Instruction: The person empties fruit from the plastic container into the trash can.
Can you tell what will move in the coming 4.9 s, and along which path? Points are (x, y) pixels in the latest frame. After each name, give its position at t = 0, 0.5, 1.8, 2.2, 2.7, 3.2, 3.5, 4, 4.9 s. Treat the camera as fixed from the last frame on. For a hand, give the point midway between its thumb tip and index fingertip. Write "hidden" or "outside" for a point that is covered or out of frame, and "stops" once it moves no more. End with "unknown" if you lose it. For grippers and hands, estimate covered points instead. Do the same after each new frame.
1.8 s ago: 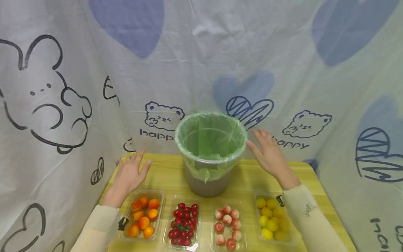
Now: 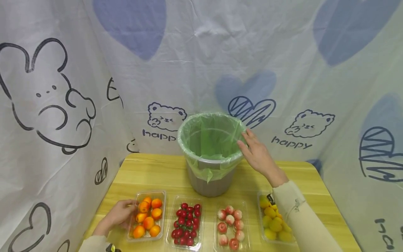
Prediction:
clear plastic container: (147, 216) (149, 205) (150, 152) (154, 139) (162, 127) (167, 119) (178, 117) (186, 116) (200, 116)
bunch of small orange fruits: (148, 216) (148, 207) (150, 153) (154, 142) (162, 130) (168, 123) (178, 121) (186, 120) (200, 119)
left hand: (140, 202) (138, 193) (138, 146) (141, 136) (148, 121) (153, 115) (164, 112) (173, 111) (185, 107)

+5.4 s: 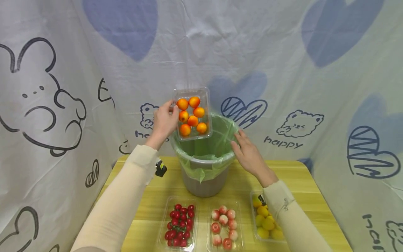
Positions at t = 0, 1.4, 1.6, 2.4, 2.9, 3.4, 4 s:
bunch of small orange fruits: (192, 116) (193, 113) (194, 123) (194, 124) (196, 123) (203, 122) (202, 122)

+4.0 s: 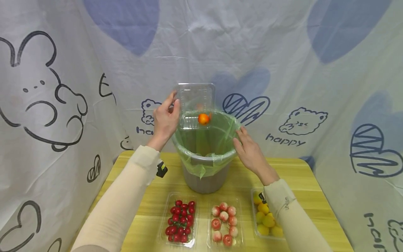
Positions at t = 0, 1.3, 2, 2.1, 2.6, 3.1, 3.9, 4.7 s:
clear plastic container: (196, 107) (176, 102) (157, 110) (155, 113) (142, 133) (137, 157) (138, 183) (136, 201)
left hand: (177, 97) (161, 97) (141, 102) (139, 104) (128, 121) (125, 143) (128, 169) (128, 182)

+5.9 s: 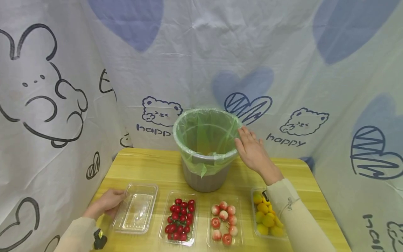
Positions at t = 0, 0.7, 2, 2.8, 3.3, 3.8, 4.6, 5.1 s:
clear plastic container: (179, 218) (179, 218) (179, 218) (179, 218) (179, 218) (179, 218) (171, 209) (162, 187)
bunch of red cherry tomatoes: (180, 220) (180, 220) (180, 220) (180, 220) (180, 220) (180, 220) (172, 210) (163, 188)
left hand: (130, 190) (127, 188) (156, 188) (165, 197) (167, 203) (167, 207) (159, 198) (148, 179)

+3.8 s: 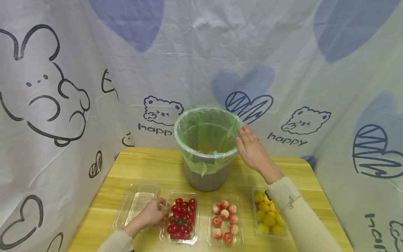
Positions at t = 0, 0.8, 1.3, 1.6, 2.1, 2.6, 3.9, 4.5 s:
clear plastic container: (180, 217) (172, 207) (163, 186) (155, 172) (151, 153) (152, 137) (180, 114) (190, 112)
bunch of red cherry tomatoes: (181, 218) (174, 209) (164, 187) (156, 174) (152, 153) (153, 138) (180, 117) (191, 115)
left hand: (169, 206) (160, 197) (149, 178) (141, 166) (136, 148) (136, 133) (162, 113) (174, 111)

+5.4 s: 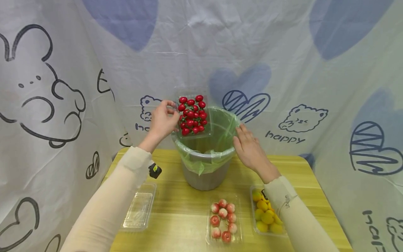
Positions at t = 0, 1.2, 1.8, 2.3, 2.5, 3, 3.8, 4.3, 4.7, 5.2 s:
clear plastic container: (191, 112) (191, 110) (192, 108) (193, 107) (193, 106) (194, 106) (193, 105) (194, 104) (195, 106) (197, 106)
bunch of red cherry tomatoes: (192, 115) (193, 115) (194, 117) (195, 115) (196, 115) (196, 113) (196, 125) (191, 120) (192, 121) hidden

